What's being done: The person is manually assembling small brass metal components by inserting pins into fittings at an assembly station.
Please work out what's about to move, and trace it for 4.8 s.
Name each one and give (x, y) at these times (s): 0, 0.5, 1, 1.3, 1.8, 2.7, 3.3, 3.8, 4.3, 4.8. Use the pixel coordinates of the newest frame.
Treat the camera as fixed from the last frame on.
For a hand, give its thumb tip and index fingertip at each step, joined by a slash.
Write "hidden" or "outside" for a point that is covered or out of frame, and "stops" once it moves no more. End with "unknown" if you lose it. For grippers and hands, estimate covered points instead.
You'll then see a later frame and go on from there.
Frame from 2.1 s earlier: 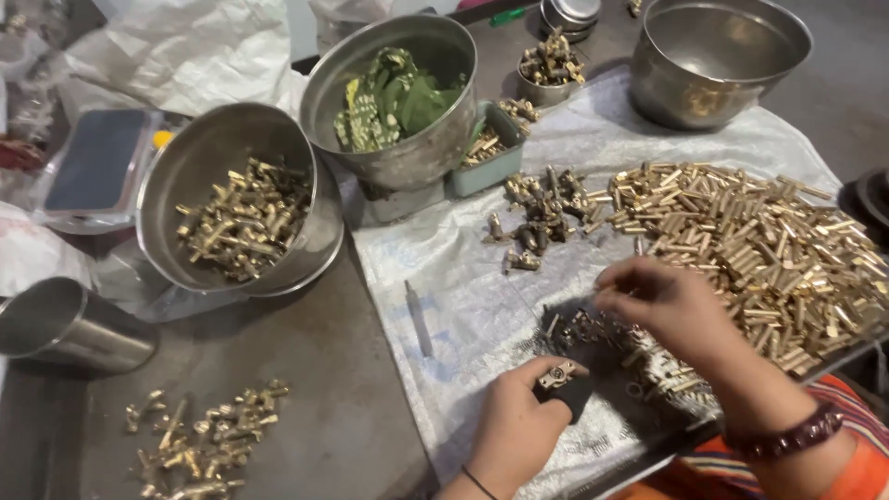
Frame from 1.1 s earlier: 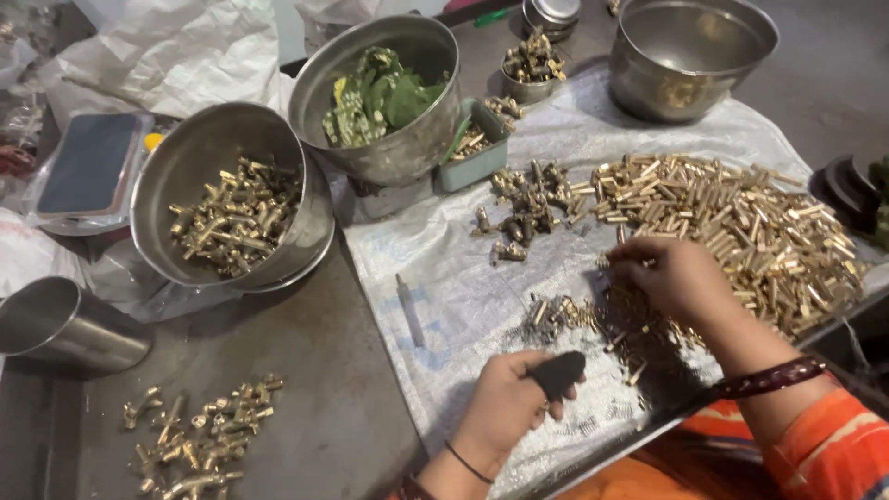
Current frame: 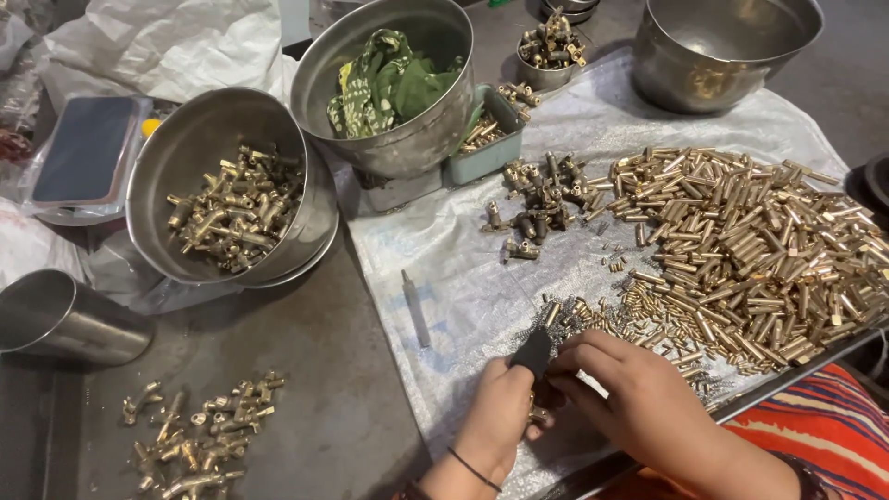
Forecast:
brass flanged fitting: (538, 412) (541, 403) (526, 396) (552, 423) (536, 385) stops
brass flanged fitting: (521, 250) (527, 250) (497, 348) (550, 354) (560, 364) stops
left hand: (529, 365)/(549, 374) (549, 343)/(567, 373) (529, 346)/(533, 327) (569, 371)/(579, 363) (561, 393)/(570, 356) (562, 398)/(587, 369) (567, 389)/(589, 365) (569, 391)/(589, 374) (566, 392)/(580, 359) (566, 399)/(585, 371)
right hand: (569, 388)/(557, 362) (545, 263)/(546, 249) (572, 298)/(560, 274) (627, 257)/(617, 236) (597, 328)/(580, 300) (632, 341)/(637, 320) (611, 373)/(613, 341) (611, 376)/(616, 348) (609, 376)/(595, 357) (607, 371)/(597, 351)

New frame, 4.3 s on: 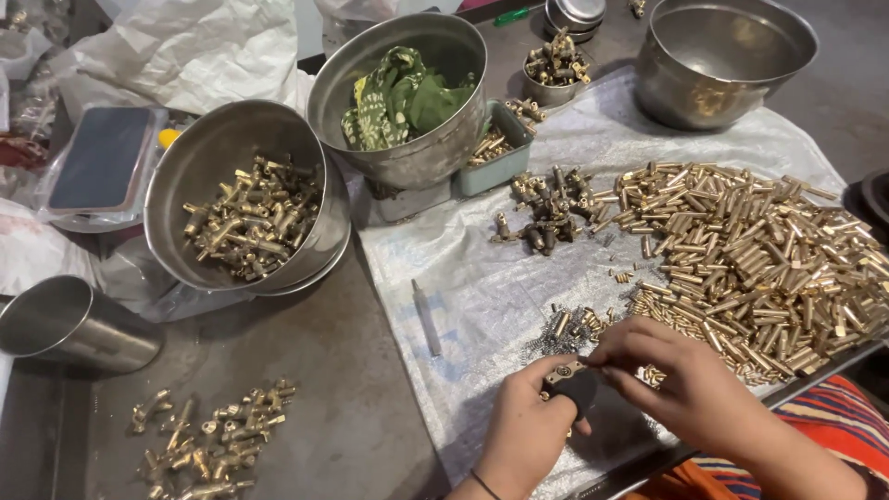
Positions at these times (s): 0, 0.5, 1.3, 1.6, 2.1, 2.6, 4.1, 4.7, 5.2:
brass flanged fitting: (545, 396) (545, 395) (567, 410) stops
brass flanged fitting: (564, 372) (567, 372) (588, 398) (584, 396) (579, 400) (581, 402) (584, 406) (582, 403) (588, 398)
brass pin: (589, 362) (595, 365) (609, 361) (602, 363) (599, 372) (604, 371) (603, 371) (605, 371) (608, 365)
left hand: (573, 396)/(586, 364) (573, 404)/(591, 376) (594, 417)/(609, 388) (599, 420)/(612, 395) (598, 422)/(609, 401) (603, 425)/(613, 408) (600, 425)/(609, 416) (601, 420)/(610, 407) (594, 423)/(608, 401)

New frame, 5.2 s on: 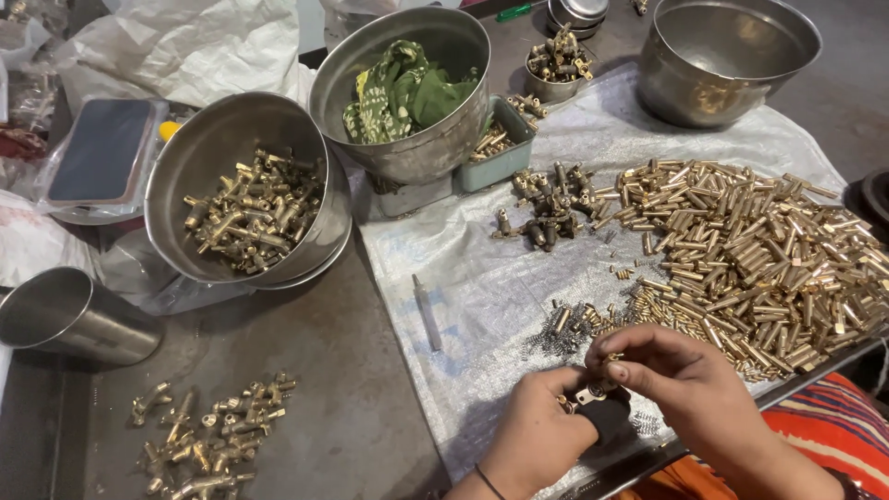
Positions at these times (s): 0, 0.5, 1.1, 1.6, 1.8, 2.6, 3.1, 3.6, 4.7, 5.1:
brass flanged fitting: (564, 403) (566, 401) (570, 412) (559, 401) (554, 396) (537, 378) (537, 391) (463, 393) hidden hidden
brass flanged fitting: (589, 394) (589, 386) (591, 401) (583, 469) (567, 440) (536, 408) (537, 414) (453, 427) hidden hidden
brass pin: (610, 361) (612, 357) (599, 378) hidden hidden hidden hidden hidden hidden hidden
bunch of dark brass fittings: (550, 206) (550, 206) (550, 206) (550, 206) (550, 206) (550, 206) (550, 206) (550, 206) (572, 227) (566, 230)
left hand: (596, 420)/(609, 397) (607, 404)/(612, 385) (595, 428)/(606, 407) (619, 435)/(619, 435) (587, 383)/(609, 401) (527, 328)/(559, 370) (534, 338)/(554, 369) (441, 399)/(469, 390) (540, 249)/(534, 219) (482, 281)/(484, 251)
right hand: (622, 370)/(609, 354) (634, 354)/(622, 337) (615, 390)/(609, 373) (624, 415)/(612, 401) (625, 373)/(606, 338) (609, 269)/(608, 259) (564, 379)/(563, 360) (607, 399)/(603, 384) (564, 221)/(550, 217) (637, 219)/(625, 215)

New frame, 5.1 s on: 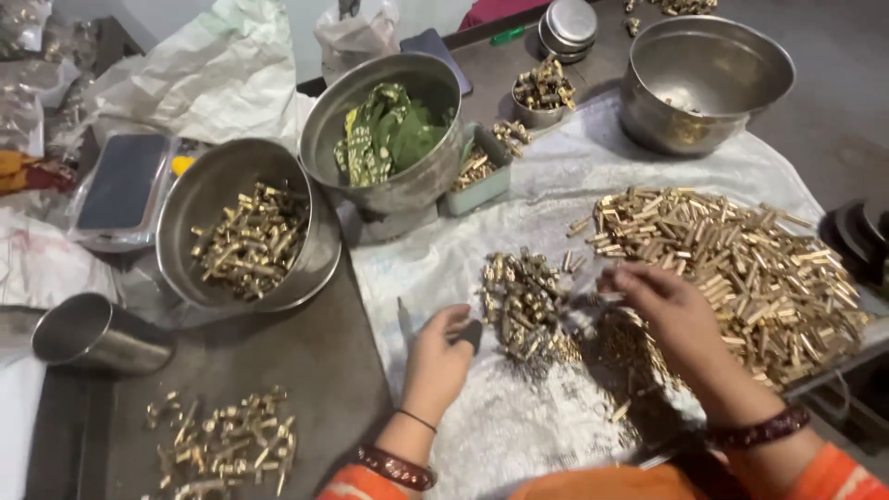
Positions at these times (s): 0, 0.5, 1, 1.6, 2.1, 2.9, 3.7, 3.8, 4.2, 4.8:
handful of brass fittings: hidden hidden (439, 370) (534, 422) (529, 417) (565, 424) (567, 425) (574, 427) (563, 423) (548, 417)
brass pin: hidden hidden hidden hidden hidden (581, 394) (584, 418) (592, 403) hidden hidden
left hand: (463, 335)/(467, 303) (465, 372)/(487, 341) (412, 364)/(437, 357) (516, 436)/(523, 397) (544, 430)/(528, 407) (553, 456)/(571, 430) (575, 450)/(576, 432) (585, 455)/(586, 433) (565, 439)/(581, 438) (534, 393)/(552, 400)
right hand: (622, 281)/(614, 271) (578, 318)/(569, 302) (498, 434)/(486, 415) (585, 403)/(576, 387) (565, 374)/(556, 354) (612, 399)/(600, 380) (609, 415)/(598, 379) (613, 406)/(605, 370) (597, 426)/(589, 386) (608, 441)/(601, 424)

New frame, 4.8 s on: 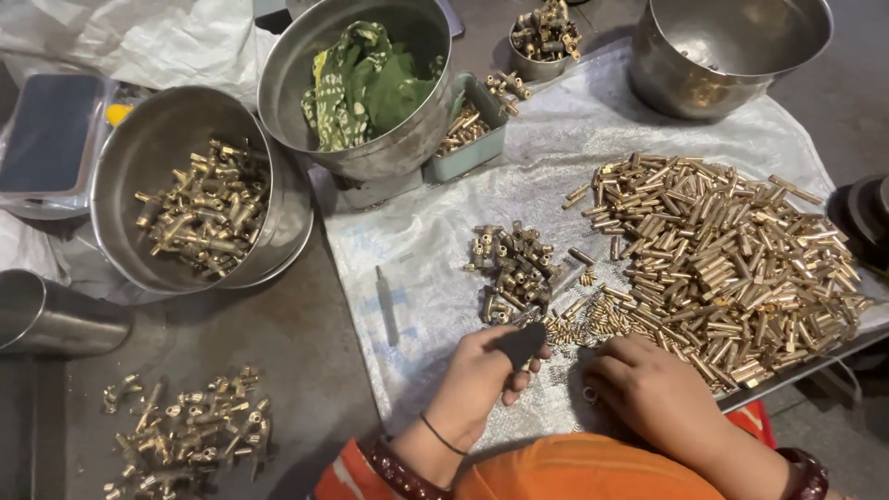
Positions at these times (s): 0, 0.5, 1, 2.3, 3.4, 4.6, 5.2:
handful of brass fittings: (538, 369) (526, 365) (525, 385) (522, 339) (533, 352) (515, 373) (517, 376)
left hand: (524, 344)/(543, 352) (517, 332)/(541, 374) (523, 356)/(543, 368) (537, 359)/(540, 341) (533, 379)/(550, 351) (518, 343)/(538, 367) (514, 326)/(530, 358)
right hand: (597, 390)/(591, 373) (582, 366)/(577, 349) (549, 378)/(548, 359) (582, 257)/(580, 245) (584, 332)/(567, 319) (568, 318)/(564, 300) (535, 371)/(534, 355)

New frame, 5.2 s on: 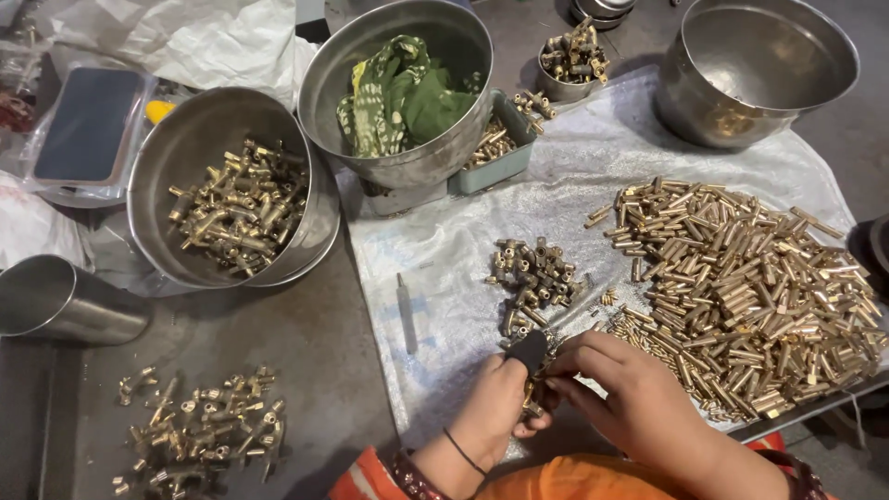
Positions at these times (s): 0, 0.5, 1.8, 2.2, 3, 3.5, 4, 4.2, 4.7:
handful of brass fittings: (533, 394) (542, 407) (555, 381) (546, 391) (560, 373) (547, 385) (576, 395) (554, 433) (541, 400)
left hand: (532, 343)/(548, 376) (555, 363)/(568, 381) (559, 401)/(572, 374) (563, 408)/(574, 391) (576, 389)/(589, 372) (573, 405)/(590, 385) (573, 421)/(599, 401) (584, 392)/(596, 405) (552, 362)/(564, 387)
right hand: (557, 390)/(557, 373) (592, 325)/(588, 322) (588, 377)/(582, 343) (571, 391)/(570, 378) (673, 319)/(666, 296) (635, 319)/(639, 300) (605, 372)/(596, 363) (600, 394)/(590, 374) (607, 309)/(608, 295)

